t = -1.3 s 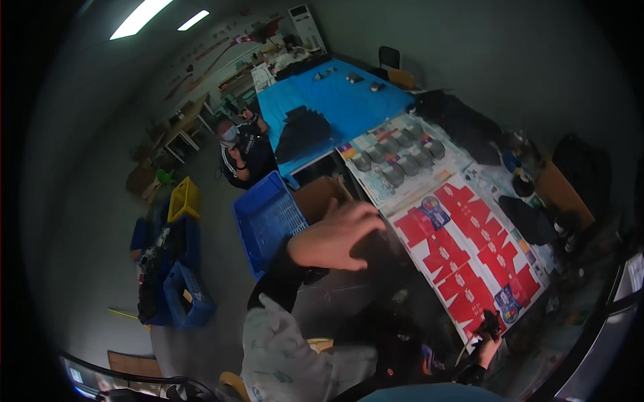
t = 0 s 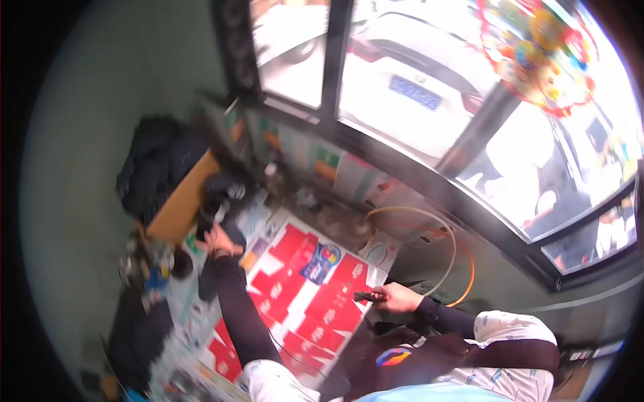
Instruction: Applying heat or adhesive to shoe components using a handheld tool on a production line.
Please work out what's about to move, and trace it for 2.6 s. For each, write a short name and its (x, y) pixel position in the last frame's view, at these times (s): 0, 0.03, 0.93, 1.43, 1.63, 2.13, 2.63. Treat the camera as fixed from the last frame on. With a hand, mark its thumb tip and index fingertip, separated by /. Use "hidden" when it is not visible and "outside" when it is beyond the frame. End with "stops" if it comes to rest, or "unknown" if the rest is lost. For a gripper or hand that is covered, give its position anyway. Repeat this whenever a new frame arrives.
black spray gun: (370, 296) (372, 295) (374, 300) (373, 311) (367, 315) (372, 309) (379, 295)
black shoe component: (208, 227) (209, 222) (343, 389) (360, 391) (354, 394) (356, 387) outside
left hand: (238, 249)/(213, 221) (239, 248)/(215, 220) (282, 390)/(277, 371) (314, 386)/(315, 377) (309, 386)/(309, 378) (306, 379)/(309, 371) (322, 374)/(331, 375)
right hand: (377, 301)/(373, 294) (379, 302)/(375, 295) (385, 308)/(379, 302) (388, 317)/(374, 312) (380, 322)/(367, 312) (384, 313)/(375, 309) (391, 299)/(379, 297)

